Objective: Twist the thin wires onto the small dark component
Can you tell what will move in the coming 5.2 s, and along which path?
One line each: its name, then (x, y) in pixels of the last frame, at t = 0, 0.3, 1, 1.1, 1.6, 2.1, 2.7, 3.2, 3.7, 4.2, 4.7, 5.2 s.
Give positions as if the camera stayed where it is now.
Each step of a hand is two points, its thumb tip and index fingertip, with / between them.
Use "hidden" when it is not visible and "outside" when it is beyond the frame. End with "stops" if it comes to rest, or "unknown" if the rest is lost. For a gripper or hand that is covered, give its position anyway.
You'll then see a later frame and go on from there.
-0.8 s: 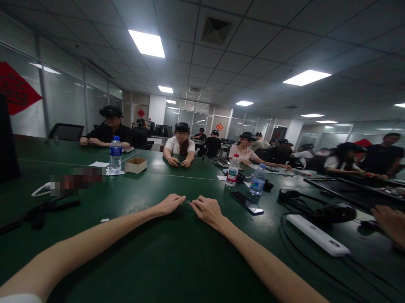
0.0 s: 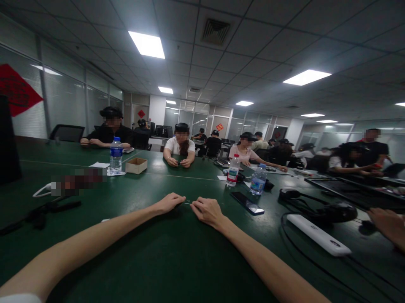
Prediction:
thin wire: (188, 203) (182, 210) (187, 201) stops
right hand: (193, 205)/(194, 206) (188, 212)/(191, 213) (191, 203)/(194, 206) stops

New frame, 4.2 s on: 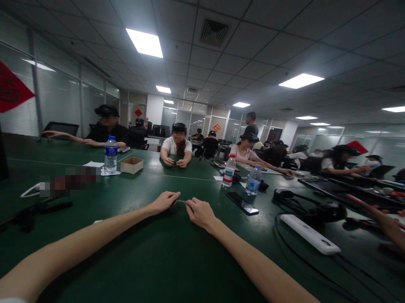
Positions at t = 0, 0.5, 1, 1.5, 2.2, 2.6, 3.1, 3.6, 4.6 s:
left hand: (180, 193)/(174, 203) (181, 193)/(174, 204) (181, 196)/(174, 205) (182, 197)/(176, 205) (181, 195)/(173, 206) (180, 194)/(174, 205) (179, 189)/(174, 201) (179, 190)/(178, 198) (180, 202)/(181, 193)

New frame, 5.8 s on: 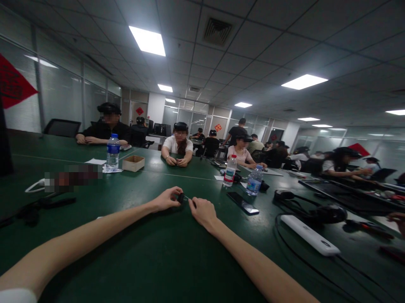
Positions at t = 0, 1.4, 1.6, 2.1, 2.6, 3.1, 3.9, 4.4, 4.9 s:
left hand: (181, 204)/(183, 193) (177, 200)/(184, 196) (178, 201)/(184, 196) (182, 196)/(185, 194) (181, 196)/(186, 194) (183, 199)/(186, 195) (182, 199)/(185, 196) (183, 202)/(185, 197) (183, 205)/(186, 199)

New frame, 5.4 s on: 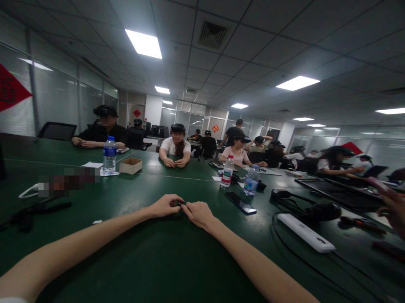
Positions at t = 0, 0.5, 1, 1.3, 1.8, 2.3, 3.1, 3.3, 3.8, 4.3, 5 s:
thin wire: hidden hidden hidden hidden (184, 202) (187, 201) (185, 201) (186, 202) (185, 203) (185, 206) (185, 211)
left hand: (179, 208)/(184, 203) (178, 208)/(185, 203) (178, 208)/(185, 203) (178, 208)/(185, 203) (179, 207)/(184, 201) (181, 207)/(183, 200) (178, 210)/(183, 202) (177, 210)/(182, 201) (178, 213)/(183, 204) (176, 217)/(182, 211) (177, 214)/(183, 207)
right hand: (183, 206)/(188, 210) (182, 207)/(187, 210) (182, 207)/(187, 209) (182, 206)/(187, 209) (186, 203)/(190, 208) (189, 203)/(195, 211) (188, 204)/(195, 209) (188, 204)/(194, 210) (187, 205)/(195, 210) (187, 209)/(196, 214) (187, 212)/(196, 216)

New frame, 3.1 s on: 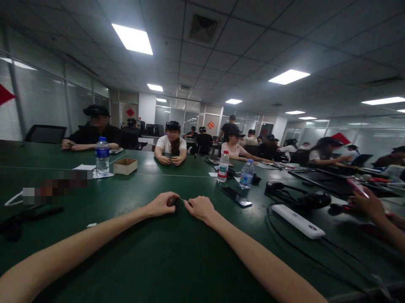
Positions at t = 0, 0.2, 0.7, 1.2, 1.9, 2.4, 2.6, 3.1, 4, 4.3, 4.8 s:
thin wire: (182, 199) (182, 199) (181, 200) (182, 203) (182, 208) (183, 202) stops
left hand: (174, 208)/(180, 199) (174, 208)/(179, 199) (175, 210)/(179, 201) (173, 214)/(179, 208) (174, 211)/(180, 204) (175, 210)/(181, 202) (176, 205)/(178, 199) (174, 200)/(176, 194) (174, 205)/(176, 198) (174, 205)/(177, 198) (175, 204)/(175, 203)
right hand: (185, 201)/(192, 206) (185, 201)/(191, 206) (183, 202)/(192, 206) (183, 206)/(193, 210) (183, 209)/(193, 212) (187, 203)/(191, 206) (187, 204)/(187, 202) (186, 204)/(184, 200) (187, 207)/(181, 198) (184, 203)/(189, 202) (184, 203)/(189, 203)

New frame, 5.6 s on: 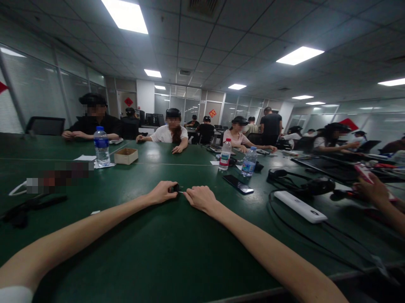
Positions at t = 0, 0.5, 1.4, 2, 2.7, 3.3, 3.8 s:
left hand: (177, 193)/(177, 191) (177, 190)/(174, 192) (176, 191)/(178, 185) (176, 192)/(179, 183) (176, 191)/(176, 191) (177, 192)/(177, 192) (177, 189)/(178, 181)

